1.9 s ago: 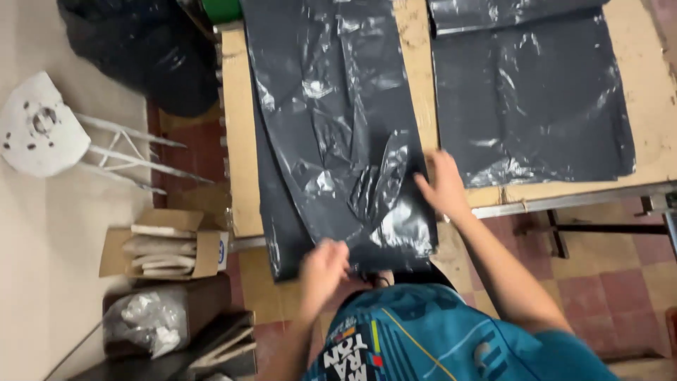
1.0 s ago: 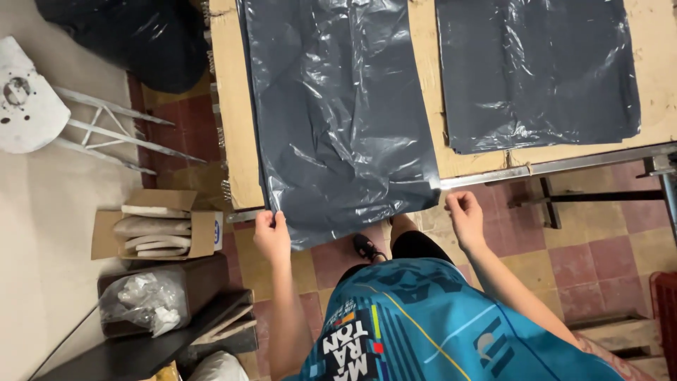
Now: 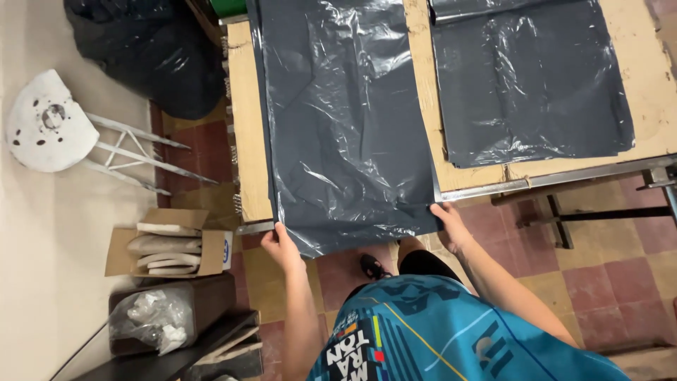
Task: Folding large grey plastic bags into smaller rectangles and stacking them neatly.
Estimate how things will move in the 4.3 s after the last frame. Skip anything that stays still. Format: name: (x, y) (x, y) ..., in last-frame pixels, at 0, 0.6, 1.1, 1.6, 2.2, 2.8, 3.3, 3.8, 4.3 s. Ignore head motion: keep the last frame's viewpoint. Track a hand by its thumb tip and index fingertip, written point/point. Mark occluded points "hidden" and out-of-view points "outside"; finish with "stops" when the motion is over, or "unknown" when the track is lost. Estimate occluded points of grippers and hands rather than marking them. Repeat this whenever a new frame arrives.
grey plastic bag: (347, 125) (365, 133) (353, 49) (350, 2) (342, 31) (348, 82) (347, 77) (348, 87) (349, 119)
left hand: (281, 223)/(274, 232) (294, 262)/(270, 276) (288, 36)/(271, 41) (274, 5)/(264, 9) (276, 81)/(286, 96) (296, 153)/(294, 166) (278, 84)/(260, 75) (347, 86)/(340, 79) (276, 99)/(277, 103)
right hand: (423, 201)/(432, 196) (504, 200)/(503, 190) (444, 75)/(427, 85) (435, 51)/(424, 73) outside (437, 134)/(439, 111) (378, 40)/(371, 14) (378, 34)/(376, 21) (413, 122)/(409, 125)

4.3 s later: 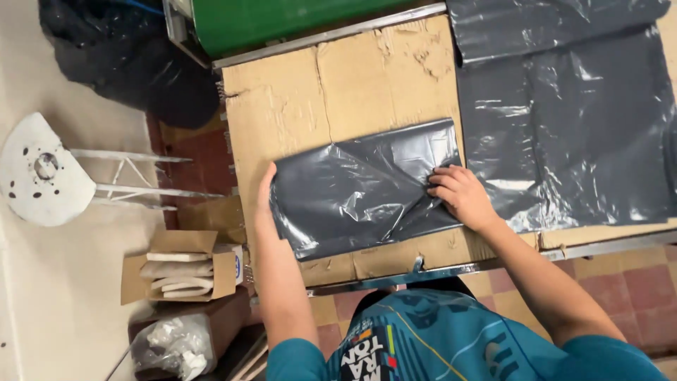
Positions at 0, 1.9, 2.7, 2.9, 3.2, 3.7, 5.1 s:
grey plastic bag: (365, 190) (391, 211) (348, 215) stops
grey plastic bag: (564, 111) (564, 111) (506, 83) (503, 80) (518, 71) (565, 227) (490, 142)
left hand: (282, 169)/(283, 163) (334, 204)/(330, 197) (528, 225)/(505, 188) (555, 238)/(524, 194) (517, 211)/(521, 190) outside (550, 72)/(553, 81)
right hand: (436, 192)/(432, 194) (422, 234)/(417, 227) (641, 171)/(676, 171) (651, 150)/(664, 144) outside outside (595, 31)/outside

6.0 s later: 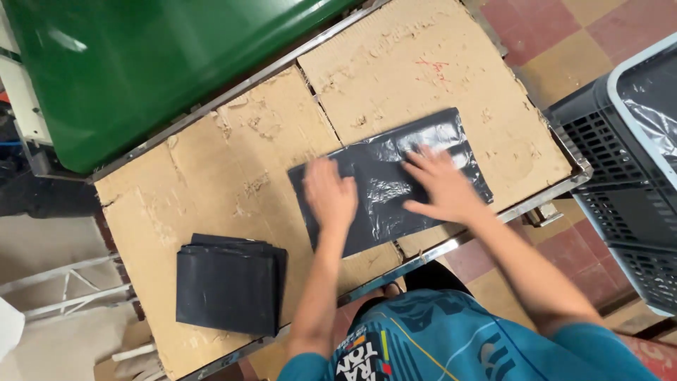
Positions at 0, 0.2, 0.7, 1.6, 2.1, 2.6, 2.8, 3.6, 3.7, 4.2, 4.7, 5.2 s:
grey plastic bag: (231, 285) (231, 285) (231, 285) (231, 285) (231, 285) (231, 285) (231, 285) (250, 307) (254, 311) (274, 334) outside hidden
grey plastic bag: (389, 180) (391, 187) (395, 181) (395, 207) (414, 185) (424, 204) (343, 254) (234, 283) (234, 286) (267, 307) outside outside
left hand: (344, 181)/(329, 164) (386, 179)/(372, 154) (371, 258)/(344, 223) (391, 276)/(383, 271) (365, 184)/(361, 189) (393, 218)/(375, 220) (294, 298)/(277, 302) (200, 271)/(182, 274) (203, 269)/(189, 269) (247, 280)/(203, 276) (638, 244)/(636, 223) outside
right hand: (405, 209)/(406, 170) (361, 181)/(366, 145) (366, 230)/(363, 195) (396, 276)/(382, 258) (451, 206)/(447, 213) (442, 208)/(447, 200) (364, 236)/(363, 213) (263, 289)/(270, 261) (257, 293)/(264, 253) (283, 307)/(297, 306) outside outside

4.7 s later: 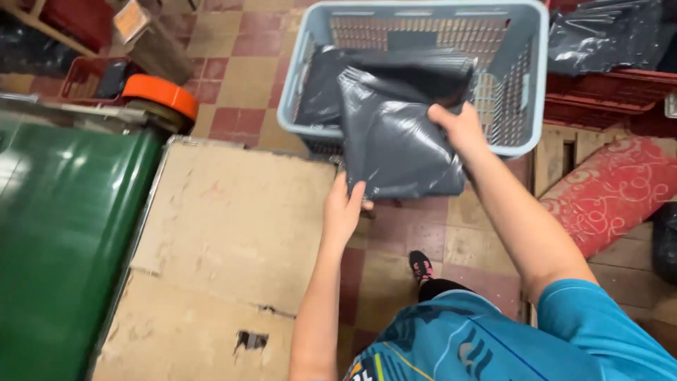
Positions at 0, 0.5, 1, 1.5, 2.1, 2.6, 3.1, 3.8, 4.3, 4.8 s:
grey plastic bag: (402, 127) (430, 113) hidden hidden hidden hidden hidden hidden hidden hidden
grey plastic bag: hidden hidden hidden (56, 228) (102, 234) (159, 235) (226, 255) stops
left hand: (360, 186)/(354, 175) (381, 138)/(373, 129) (162, 352)/(166, 351) outside outside unknown
right hand: (418, 113)/(430, 107) (442, 102)/(461, 98) (221, 220)/(222, 207) (141, 236)/(158, 238) (192, 254)/(172, 242) (226, 262)/(216, 256) (311, 377)/(258, 369) (181, 368)/(189, 338) (213, 369)/(191, 348) (135, 363)/(115, 357)

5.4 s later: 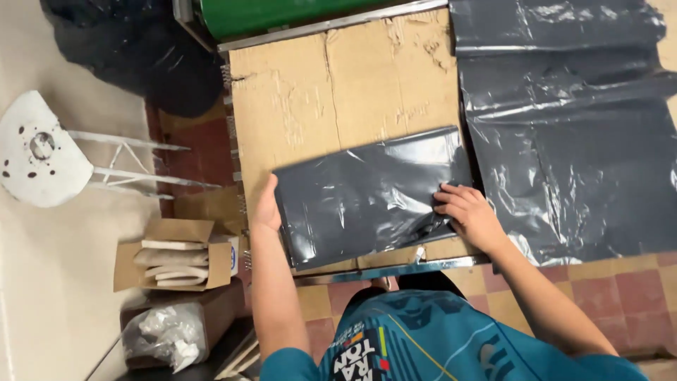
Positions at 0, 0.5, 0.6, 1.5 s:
grey plastic bag: (372, 198) (373, 207) (371, 199) (391, 233)
left hand: (265, 175)/(275, 171) (374, 193)/(360, 165) (358, 203)/(336, 174) (362, 235)/(362, 248)
right hand: (447, 220)/(441, 211) (356, 191)/(363, 154) (379, 180)/(388, 144) (382, 285)/(376, 279)

